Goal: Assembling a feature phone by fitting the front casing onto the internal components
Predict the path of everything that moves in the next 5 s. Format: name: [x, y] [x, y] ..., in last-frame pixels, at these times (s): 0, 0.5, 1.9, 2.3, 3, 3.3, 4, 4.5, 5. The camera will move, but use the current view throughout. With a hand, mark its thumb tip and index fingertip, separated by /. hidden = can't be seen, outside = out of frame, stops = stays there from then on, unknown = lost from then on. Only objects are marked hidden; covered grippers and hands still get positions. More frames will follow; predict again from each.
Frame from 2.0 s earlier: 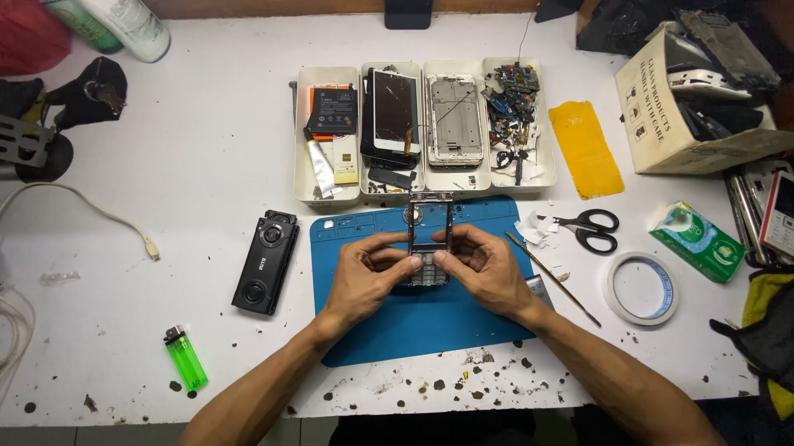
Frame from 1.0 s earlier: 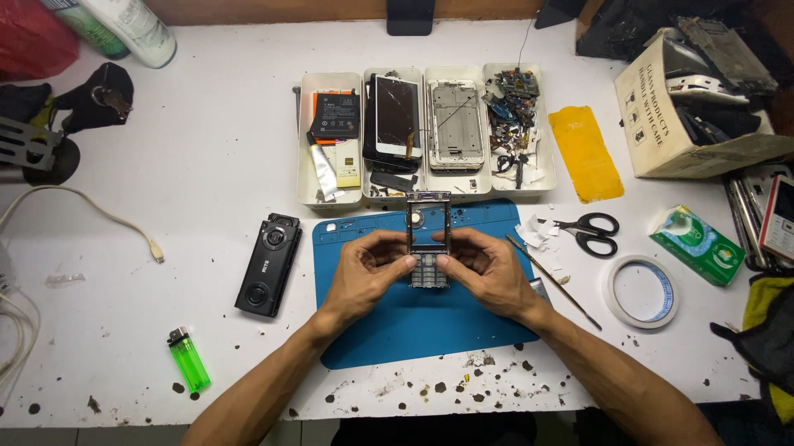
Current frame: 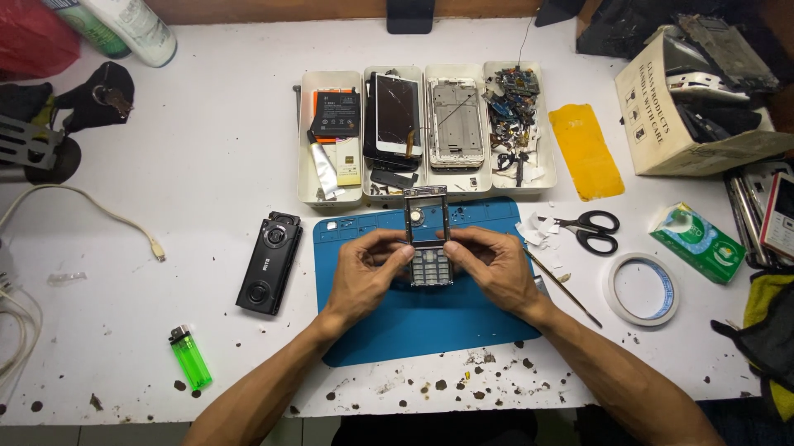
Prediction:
black phone front casing with keypad: [428, 238] [427, 239] [425, 224] [424, 221] [421, 236] [421, 233] [421, 232] [429, 239] [427, 242]
left hand: [413, 251]/[413, 237] [407, 243]/[416, 236] [413, 259]/[404, 211] [414, 261]/[407, 217] [408, 251]/[409, 236] [423, 259]/[409, 219] [407, 244]/[418, 217] [413, 251]/[421, 225] [414, 258]/[414, 225]
right hand: [443, 242]/[437, 236] [449, 239]/[439, 235] [438, 262]/[442, 226] [438, 261]/[441, 235] [444, 250]/[438, 240] [439, 256]/[434, 242] [450, 242]/[444, 231] [448, 249]/[446, 252] [444, 254]/[446, 256]

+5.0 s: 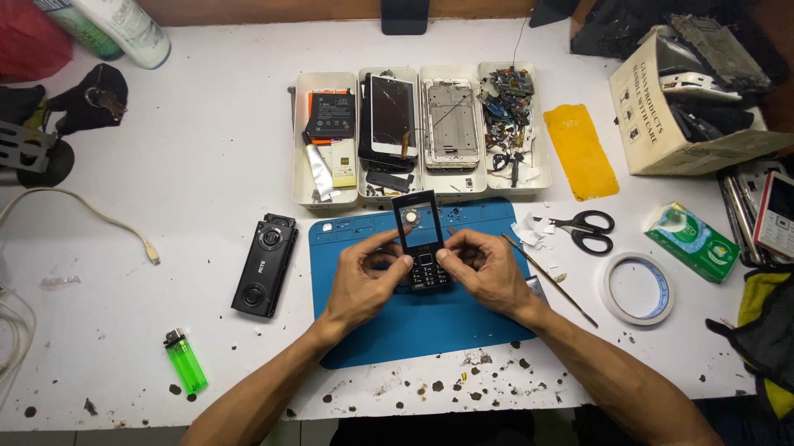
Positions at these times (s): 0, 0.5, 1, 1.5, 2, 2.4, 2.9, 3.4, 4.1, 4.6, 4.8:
left hand: [410, 259]/[410, 227] [415, 261]/[412, 220] [415, 264]/[415, 229] [414, 263]/[411, 228] [405, 249]/[412, 223] [417, 273]/[426, 251] [412, 268]/[420, 256] stops
right hand: [440, 255]/[442, 257] [435, 261]/[435, 254] [430, 261]/[428, 254] [425, 263]/[419, 250] [425, 262]/[419, 257] [442, 249]/[439, 263] [433, 276]/[430, 261] [433, 274]/[427, 257] [431, 259]/[425, 265] [429, 266]/[423, 269] [427, 261]/[434, 276]

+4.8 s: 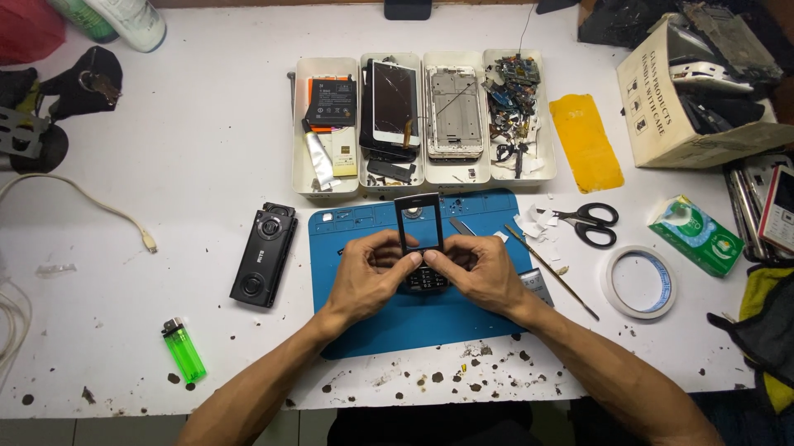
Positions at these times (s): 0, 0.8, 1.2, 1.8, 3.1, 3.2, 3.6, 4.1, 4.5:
black phone front casing with keypad: [422, 245] [414, 234] [424, 257] [419, 273] stops
small black key piece: [342, 251] [342, 251] [342, 251] [342, 251] hidden hidden [384, 279] [396, 281] [400, 283]
left hand: [419, 257]/[419, 242] [398, 251]/[408, 226] [403, 264]/[407, 236] [327, 244]/[333, 231] [339, 263]/[346, 256] [349, 263]/[351, 254] [384, 275]/[385, 272] [391, 283]/[399, 269] [396, 288]/[400, 277]
right hand: [429, 252]/[436, 267] [432, 302]/[447, 186] [430, 313]/[431, 203] [427, 327]/[420, 228] [432, 327]/[419, 226] [427, 282]/[421, 236] [402, 295]/[394, 284] [406, 288]/[397, 285] [410, 289]/[402, 281]

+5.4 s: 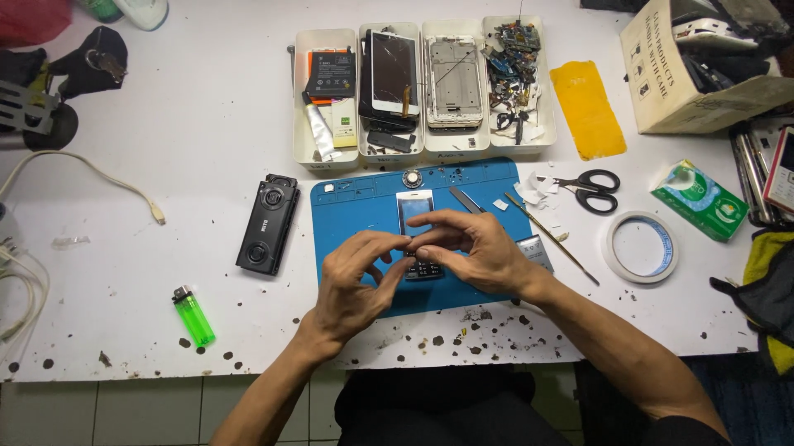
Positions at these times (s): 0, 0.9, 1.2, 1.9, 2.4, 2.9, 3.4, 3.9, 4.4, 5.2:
small black key piece: [409, 251] [412, 256] [412, 253] [412, 270] hidden hidden hidden hidden hidden hidden
left hand: [406, 254]/[412, 241] [411, 257]/[418, 251] [399, 255]/[413, 248] [394, 265]/[408, 274] [390, 290]/[398, 280] [395, 286]/[403, 280] [391, 291]/[407, 278] [393, 293]/[410, 279] [394, 286]/[409, 275] [395, 294]/[413, 279]
right hand: [422, 251]/[406, 222] [414, 266]/[405, 239] [417, 261]/[408, 238] [424, 279]/[411, 240] [423, 275]/[406, 246] [418, 277]/[405, 241] [428, 272]/[420, 230] [434, 276]/[431, 260] stops

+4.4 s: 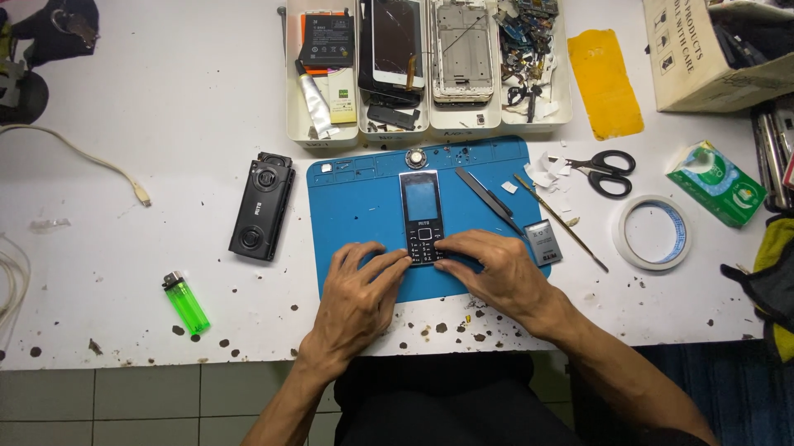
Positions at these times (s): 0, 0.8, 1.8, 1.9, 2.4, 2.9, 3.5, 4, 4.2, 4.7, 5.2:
black phone front casing with keypad: [422, 218] [422, 218] [422, 218] [422, 218] [422, 218] [422, 218] [422, 218] [422, 218] [425, 218] [424, 200] [457, 140]
left hand: [396, 274]/[412, 262] [397, 281]/[416, 265] [403, 281]/[410, 264] [405, 279]/[411, 263] [404, 283]/[416, 260] [406, 281]/[413, 257] [402, 281]/[413, 258] [398, 259]/[403, 237] [410, 253]/[403, 229] [409, 245]/[405, 211] [422, 187]/[430, 151]
right hand: [442, 260]/[436, 247] [442, 259]/[436, 248] [446, 264]/[420, 253] [439, 269]/[420, 252] [452, 268]/[430, 248] [446, 263]/[433, 252] [448, 270]/[428, 256] [448, 258]/[446, 219] [448, 259]/[448, 217] [452, 256]/[454, 196] [463, 201]/[451, 190]

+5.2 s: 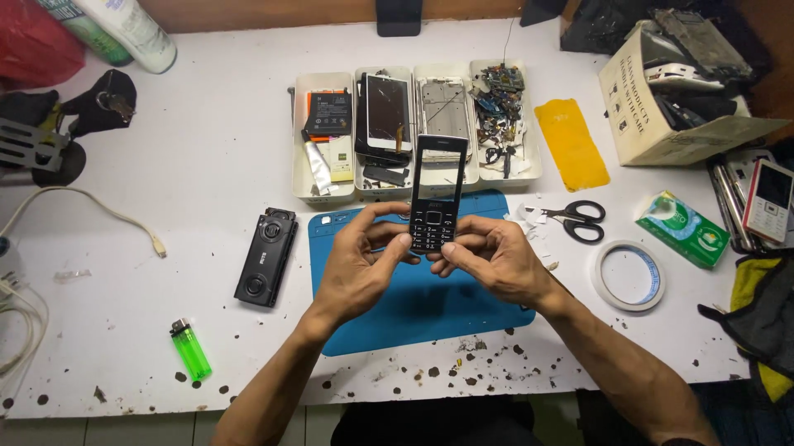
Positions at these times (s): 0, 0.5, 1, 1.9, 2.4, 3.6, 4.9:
black phone front casing with keypad: [437, 197] [429, 204] [433, 208] [433, 210] [432, 213] [422, 210] [424, 205]
left hand: [406, 238]/[412, 207] [411, 244]/[421, 241] [418, 251]/[422, 245] [420, 246]/[425, 247] [422, 248]/[433, 232] [411, 245]/[422, 231] [384, 215]/[395, 221]

